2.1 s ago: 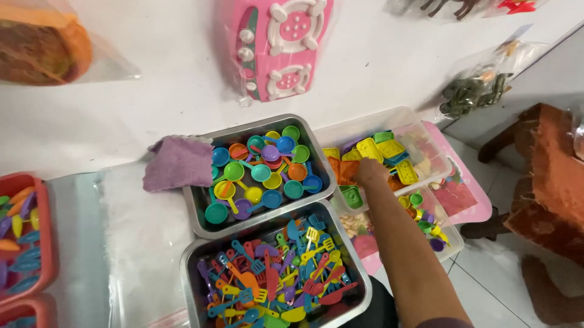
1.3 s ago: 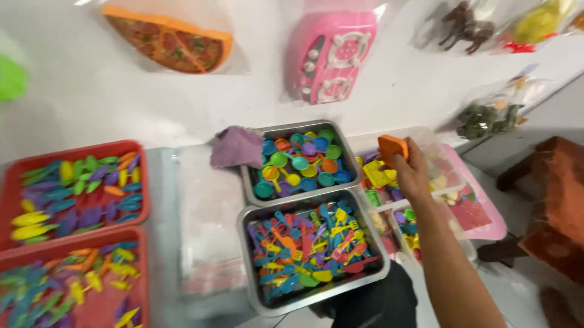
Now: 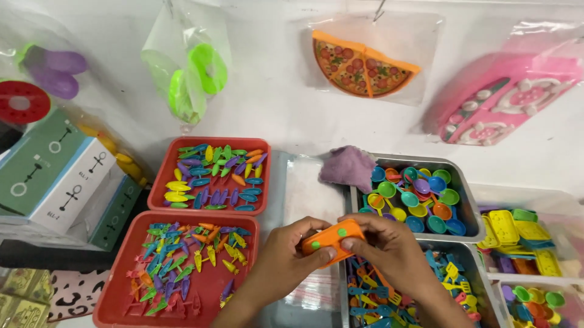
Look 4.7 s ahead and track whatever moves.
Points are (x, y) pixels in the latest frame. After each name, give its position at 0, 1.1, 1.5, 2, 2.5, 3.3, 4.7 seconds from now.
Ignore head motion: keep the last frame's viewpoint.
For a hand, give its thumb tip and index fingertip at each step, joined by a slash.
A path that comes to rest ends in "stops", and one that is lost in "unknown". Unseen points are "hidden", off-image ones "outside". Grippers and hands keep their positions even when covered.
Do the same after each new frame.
orange toy stove: (333, 241) (300, 232) (305, 236) (309, 253) (313, 272) (280, 219) (268, 228)
purple cloth: (348, 169) (374, 188) (331, 223) (320, 232) (318, 221) (306, 228) (295, 255)
left hand: (330, 253)/(331, 237) (302, 227)/(310, 214) (284, 219)/(312, 193) (273, 231)/(316, 206) (281, 252)/(312, 208) (264, 234)/(292, 190) (234, 224)/(273, 188)
right hand: (349, 242)/(343, 221) (376, 190)/(374, 170) (334, 258)/(326, 229) (301, 298)/(308, 242) (304, 323)/(313, 228) (308, 230)/(292, 198) (299, 295)/(291, 258)

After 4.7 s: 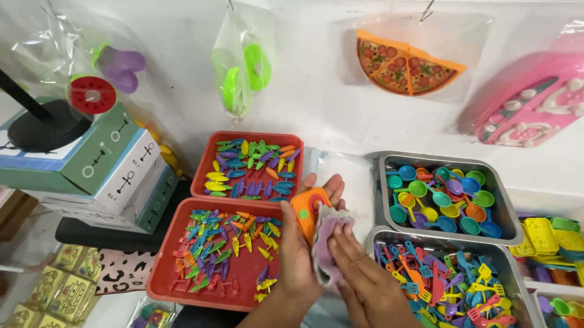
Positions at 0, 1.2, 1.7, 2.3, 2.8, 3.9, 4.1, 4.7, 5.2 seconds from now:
orange toy stove: (310, 213) (349, 253) (347, 246) (325, 222) (311, 220) (361, 226) (371, 244) (350, 239) (354, 252)
purple cloth: (330, 244) (365, 226) (367, 229) (347, 239) (331, 256) (358, 265) (377, 252) (410, 238) (376, 247)
left hand: (282, 206)/(318, 177) (351, 234)/(363, 200) (348, 213)/(368, 203) (300, 197)/(331, 182) (282, 206)/(308, 189) (334, 220)/(371, 207) (369, 246)/(384, 239) (344, 214)/(374, 210) (350, 216)/(358, 249)
right hand: (336, 280)/(330, 245) (370, 254)/(373, 221) (375, 255)/(373, 230) (355, 266)/(353, 243) (336, 277)/(332, 263) (365, 258)/(360, 244) (390, 235)/(388, 220) (426, 224)/(421, 210) (381, 240)/(385, 226)

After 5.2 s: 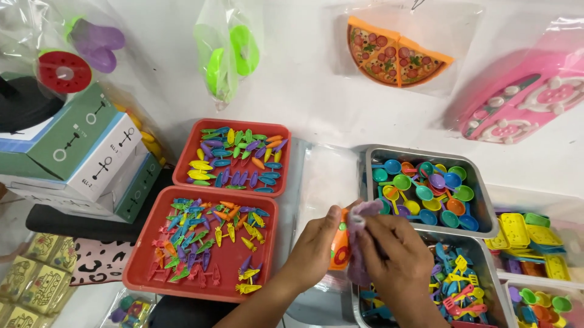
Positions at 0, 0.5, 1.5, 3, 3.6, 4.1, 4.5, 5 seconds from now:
orange toy stove: (339, 244) (338, 211) (344, 226) (332, 217) (344, 230) (345, 220) (332, 222) (320, 216)
purple cloth: (361, 239) (342, 233) (359, 235) (338, 267) (359, 246) (344, 254) (331, 265) (336, 258)
left hand: (335, 208)/(344, 241) (323, 204)/(350, 190) (336, 219)/(359, 200) (307, 217)/(345, 196) (344, 240)/(363, 212) (328, 229)/(358, 204) (300, 210)/(350, 201) (305, 200)/(319, 182)
right hand: (367, 231)/(370, 217) (345, 249)/(340, 234) (362, 242)/(360, 226) (339, 261)/(338, 248) (365, 233)/(371, 223) (341, 256)/(340, 242) (332, 263)/(332, 253) (336, 265)/(338, 244)

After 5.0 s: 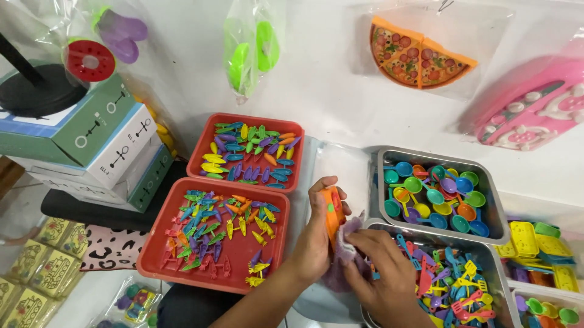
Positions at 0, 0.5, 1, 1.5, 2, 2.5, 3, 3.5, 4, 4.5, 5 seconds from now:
orange toy stove: (333, 213) (340, 219) (355, 226) (352, 231) (374, 217) (350, 231) (333, 221) (328, 220) (323, 219) (338, 233) (332, 230)
purple cloth: (348, 256) (351, 260) (374, 264) (376, 267) (388, 255) (370, 269) (379, 242) (373, 225) (391, 222) (354, 226) (347, 235)
left hand: (320, 196)/(333, 179) (323, 197)/(346, 191) (359, 226)/(365, 187) (336, 200)/(334, 198) (341, 209)/(323, 218) (325, 211)/(358, 182) (306, 190)/(344, 186) (314, 187)/(341, 185) (297, 181)/(334, 182) (322, 195)/(356, 195) (314, 190)/(355, 198)
right hand: (347, 263)/(350, 241) (342, 259)/(355, 237) (383, 239)/(388, 228) (381, 240)/(385, 234) (398, 227)/(401, 226) (372, 237)/(367, 227) (417, 219)/(397, 206) (390, 217)/(376, 216) (402, 217)/(402, 205) (359, 253)/(347, 225) (352, 261)/(337, 239)

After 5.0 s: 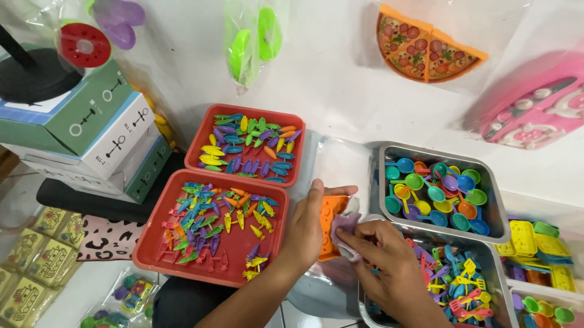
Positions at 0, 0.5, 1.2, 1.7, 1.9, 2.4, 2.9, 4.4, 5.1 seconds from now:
orange toy stove: (332, 226) (336, 227) (337, 215) (341, 238) (348, 237) (355, 213) (341, 235) (342, 202) (349, 201)
purple cloth: (347, 231) (348, 227) (347, 230) (355, 230) (355, 229) (352, 249) (400, 213) (342, 246) (353, 243)
left hand: (315, 185)/(356, 194) (323, 191)/(364, 192) (319, 187)/(367, 196) (323, 191)/(366, 195) (336, 198)/(369, 197) (341, 206)/(368, 187) (324, 196)/(352, 208) (327, 193)/(355, 180) (337, 203)/(359, 182)
right hand: (351, 258)/(337, 235) (351, 253)/(342, 230) (346, 263)/(334, 242) (361, 250)/(350, 226) (356, 251)/(349, 228) (362, 252)/(353, 232) (403, 218)/(414, 211) (349, 253)/(341, 234) (347, 251)/(348, 237)

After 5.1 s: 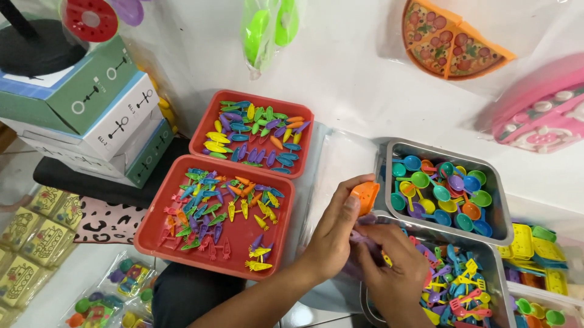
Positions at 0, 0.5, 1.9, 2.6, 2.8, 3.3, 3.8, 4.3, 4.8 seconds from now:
orange toy stove: (364, 199) (365, 200) (358, 208) (374, 219) (369, 217) (359, 208) (372, 192) (367, 198) (364, 200)
purple cloth: (362, 241) (363, 259) (371, 256) (372, 263) (368, 263) (383, 267) (390, 258) (403, 214) (393, 243)
left hand: (353, 200)/(374, 179) (355, 200)/(373, 181) (343, 192)/(367, 180) (361, 203)/(391, 200) (361, 203)/(388, 195) (335, 182)/(374, 172) (368, 212)/(372, 210) (372, 215)/(368, 196) (361, 204)/(362, 200)
right hand: (355, 249)/(357, 234) (360, 243)/(361, 231) (376, 236)/(383, 227) (367, 238)/(392, 239) (368, 238)/(388, 246) (398, 231)/(408, 210) (394, 227)/(407, 198) (392, 229)/(396, 217) (383, 242)/(376, 232)

